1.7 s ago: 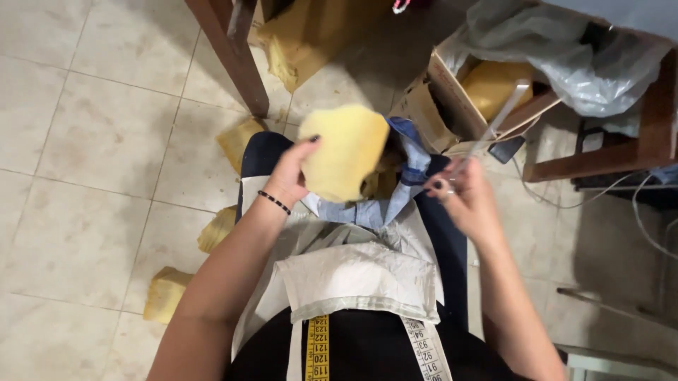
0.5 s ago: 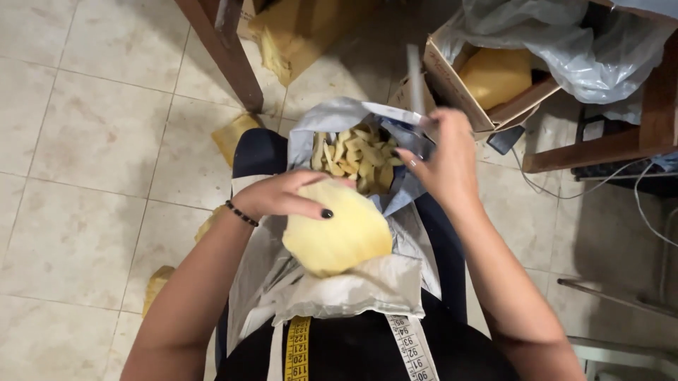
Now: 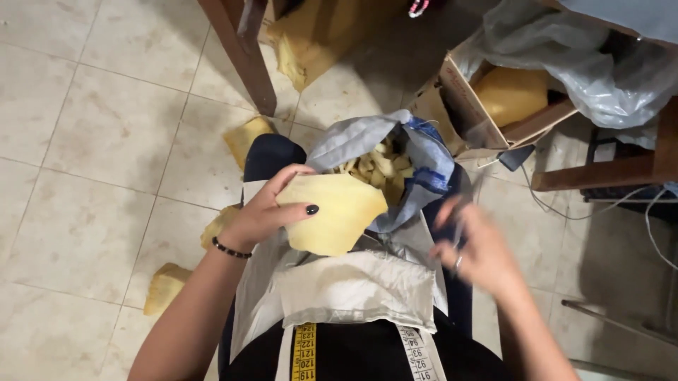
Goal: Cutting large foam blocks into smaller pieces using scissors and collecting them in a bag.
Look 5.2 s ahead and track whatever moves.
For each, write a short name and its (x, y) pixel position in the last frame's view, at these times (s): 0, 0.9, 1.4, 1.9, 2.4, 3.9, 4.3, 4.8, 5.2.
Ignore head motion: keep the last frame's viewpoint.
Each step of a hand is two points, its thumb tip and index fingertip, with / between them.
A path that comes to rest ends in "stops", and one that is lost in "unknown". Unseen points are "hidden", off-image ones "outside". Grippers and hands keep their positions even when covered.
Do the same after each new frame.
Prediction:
yellow foam block: (333, 214) (350, 212) (349, 205) (337, 212) (343, 216) (348, 219) (345, 211) (343, 209) (334, 205)
metal scissors: (464, 217) (391, 232) (390, 229) (398, 233) (386, 231) (382, 239) (379, 234) (381, 230) (399, 230)
left hand: (315, 210)/(318, 173) (352, 199)/(345, 167) (350, 193)/(347, 163) (344, 202)/(345, 170) (358, 199)/(356, 179) (355, 202)/(349, 179) (353, 194)/(347, 174) (348, 190)/(342, 167) (333, 188)/(323, 157)
right hand: (423, 247)/(437, 217) (375, 269)/(390, 257) (374, 261)/(391, 256) (387, 276)/(403, 247) (372, 263)/(390, 253) (367, 276)/(378, 250) (366, 272)/(381, 263) (367, 265)/(381, 261) (387, 276)/(398, 254)

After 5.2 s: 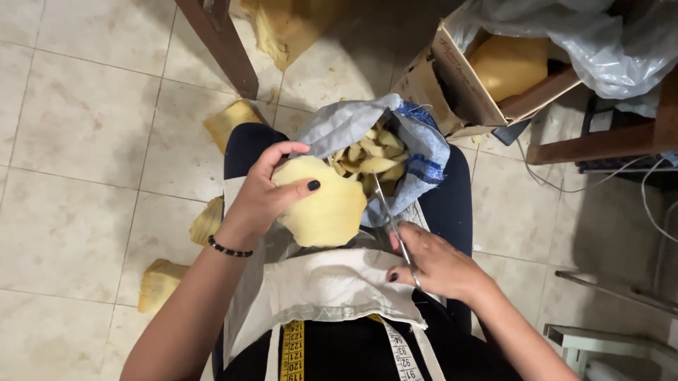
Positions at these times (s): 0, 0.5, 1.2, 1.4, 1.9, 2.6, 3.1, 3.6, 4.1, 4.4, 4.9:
yellow foam block: (321, 202) (335, 210) (332, 214) (333, 213) (331, 212) (315, 198) (364, 221) (343, 226) (339, 221) (335, 218) (340, 232)
metal scissors: (393, 223) (379, 224) (380, 227) (376, 221) (377, 229) (399, 223) (431, 195) (434, 205) (384, 220) (385, 222) (394, 224)
left hand: (319, 185)/(306, 149) (347, 200)/(335, 165) (335, 203)/(318, 169) (341, 199)/(320, 168) (340, 197)/(318, 171) (310, 186)/(295, 150) (356, 290)/(358, 253) (358, 216)/(358, 179) (355, 207)/(355, 187) (347, 199)/(347, 181) (351, 222)/(355, 200)
right hand: (382, 273)/(393, 247) (364, 264)/(384, 253) (366, 273)/(390, 237) (364, 260)/(387, 240) (368, 273)/(379, 246) (395, 269)/(395, 252) (391, 219)/(386, 207) (403, 251)/(409, 212) (378, 266)/(396, 244) (381, 258)/(401, 250) (390, 273)/(409, 231)

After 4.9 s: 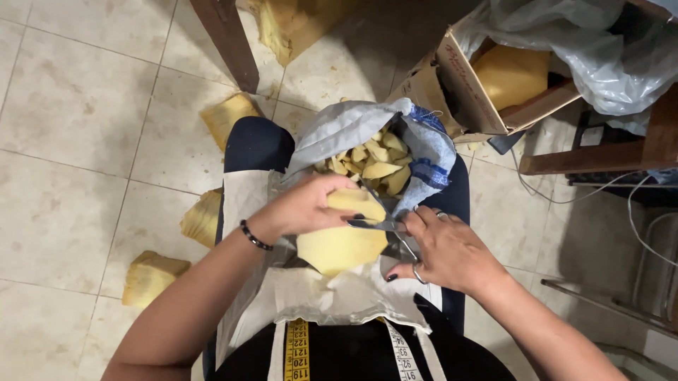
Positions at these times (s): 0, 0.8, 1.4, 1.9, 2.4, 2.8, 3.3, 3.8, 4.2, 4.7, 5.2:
yellow foam block: (342, 233) (333, 218) (342, 217) (336, 210) (344, 212) (346, 217) (343, 214) (344, 215) (336, 196) (385, 205) (352, 213)
metal scissors: (394, 226) (402, 223) (386, 221) (398, 232) (382, 222) (384, 226) (382, 220) (384, 221) (423, 229) (460, 194) (420, 217)
left hand: (354, 223)/(358, 201) (349, 206)/(350, 183) (352, 201)/(339, 162) (345, 209)/(338, 167) (355, 203)/(338, 165) (361, 208)/(343, 172) (358, 204)/(339, 168) (361, 204)/(341, 167) (337, 201)/(318, 141) (379, 276)/(368, 235) (361, 221)/(350, 189)
right hand: (389, 276)/(409, 234) (396, 266)/(413, 251) (378, 260)/(399, 245) (396, 278)/(407, 254) (373, 263)/(392, 251) (374, 265)/(389, 244) (375, 260)/(393, 253) (375, 257)/(389, 248) (410, 275)/(407, 246) (408, 230)/(411, 202) (395, 270)/(395, 236)

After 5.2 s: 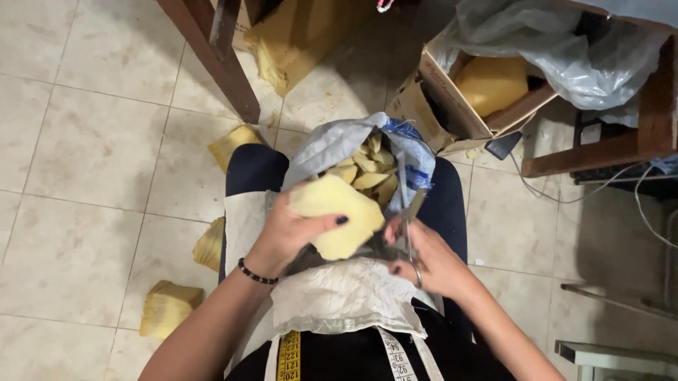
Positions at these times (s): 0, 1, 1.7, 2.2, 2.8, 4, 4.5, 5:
yellow foam block: (338, 216) (319, 204) (336, 219) (339, 226) (340, 229) (333, 224) (334, 223) (316, 205)
metal scissors: (407, 217) (368, 227) (367, 228) (368, 232) (369, 234) (367, 230) (368, 228) (393, 219)
left hand: (346, 222)/(335, 194) (329, 194)/(315, 173) (340, 209)/(327, 187) (344, 214)/(331, 195) (346, 214)/(335, 192) (346, 208)/(344, 189) (355, 201)/(349, 192) (326, 189)/(320, 166)
right hand: (386, 269)/(386, 237) (359, 271)/(374, 263) (353, 268)/(374, 250) (356, 272)/(375, 256) (357, 271)/(374, 257) (360, 281)/(382, 262) (355, 265)/(372, 253) (389, 267)/(399, 263)

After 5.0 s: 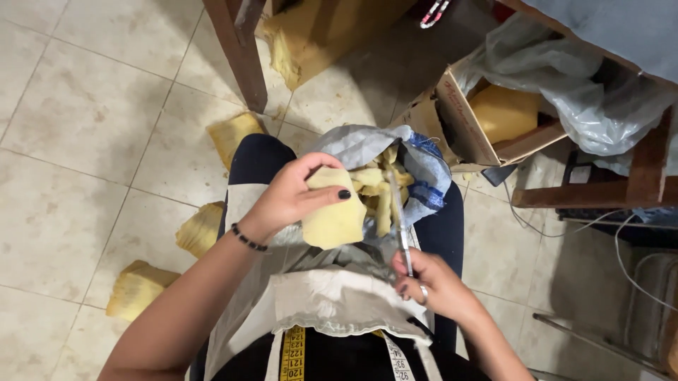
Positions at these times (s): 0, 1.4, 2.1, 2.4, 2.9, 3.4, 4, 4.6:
yellow foam block: (333, 208) (362, 237) (341, 223) (347, 218) (347, 201) (364, 208) (425, 174) (383, 200)
metal scissors: (403, 233) (442, 230) (374, 241) (378, 237) (383, 228) (444, 231) (468, 184) (418, 195)
blue denim bag: (381, 178) (381, 178) (381, 178) (381, 178) (381, 178) (381, 178) (357, 172) (350, 190)
left hand: (346, 194)/(342, 170) (375, 254)/(364, 211) (352, 218)/(340, 193) (359, 208)/(347, 186) (357, 191)/(347, 172) (363, 212)/(362, 176) (382, 219)/(385, 198) (369, 218)/(360, 206)
right hand: (393, 281)/(403, 278) (399, 268)/(409, 233) (359, 288)/(374, 263) (362, 277)/(376, 269) (364, 263)/(379, 261) (396, 272)/(407, 220) (419, 185)/(446, 167) (378, 217)/(401, 189)

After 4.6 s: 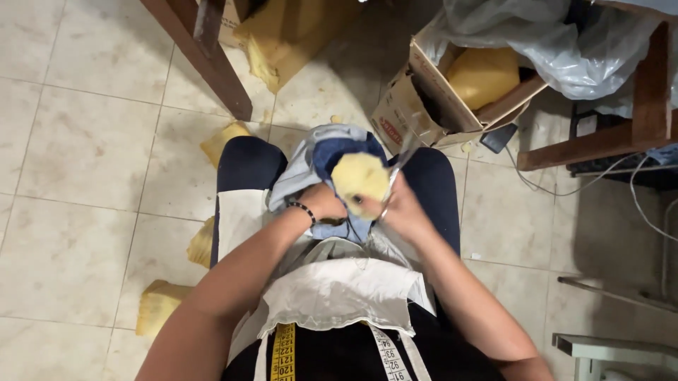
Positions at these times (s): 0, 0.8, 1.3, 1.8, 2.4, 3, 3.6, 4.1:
yellow foam block: (360, 184) (380, 217) (420, 191) (458, 193) (336, 166) (431, 170) (327, 205) (315, 213)
metal scissors: (394, 173) (412, 194) (457, 182) (505, 199) (365, 174) (487, 174) (372, 185) (354, 233)
left hand: (351, 204)/(344, 194) (345, 184)/(348, 178) (345, 207)/(343, 200) (341, 196)/(344, 184) (310, 183)/(312, 164) (278, 183)/(299, 132) (327, 214)/(313, 168) (318, 214)/(318, 182)
right hand: (357, 201)/(377, 170) (385, 231)/(377, 201) (414, 205)/(413, 169) (451, 215)/(463, 176) (350, 191)/(363, 160) (423, 194)/(468, 165) (348, 234)/(359, 190) (349, 282)/(357, 249)

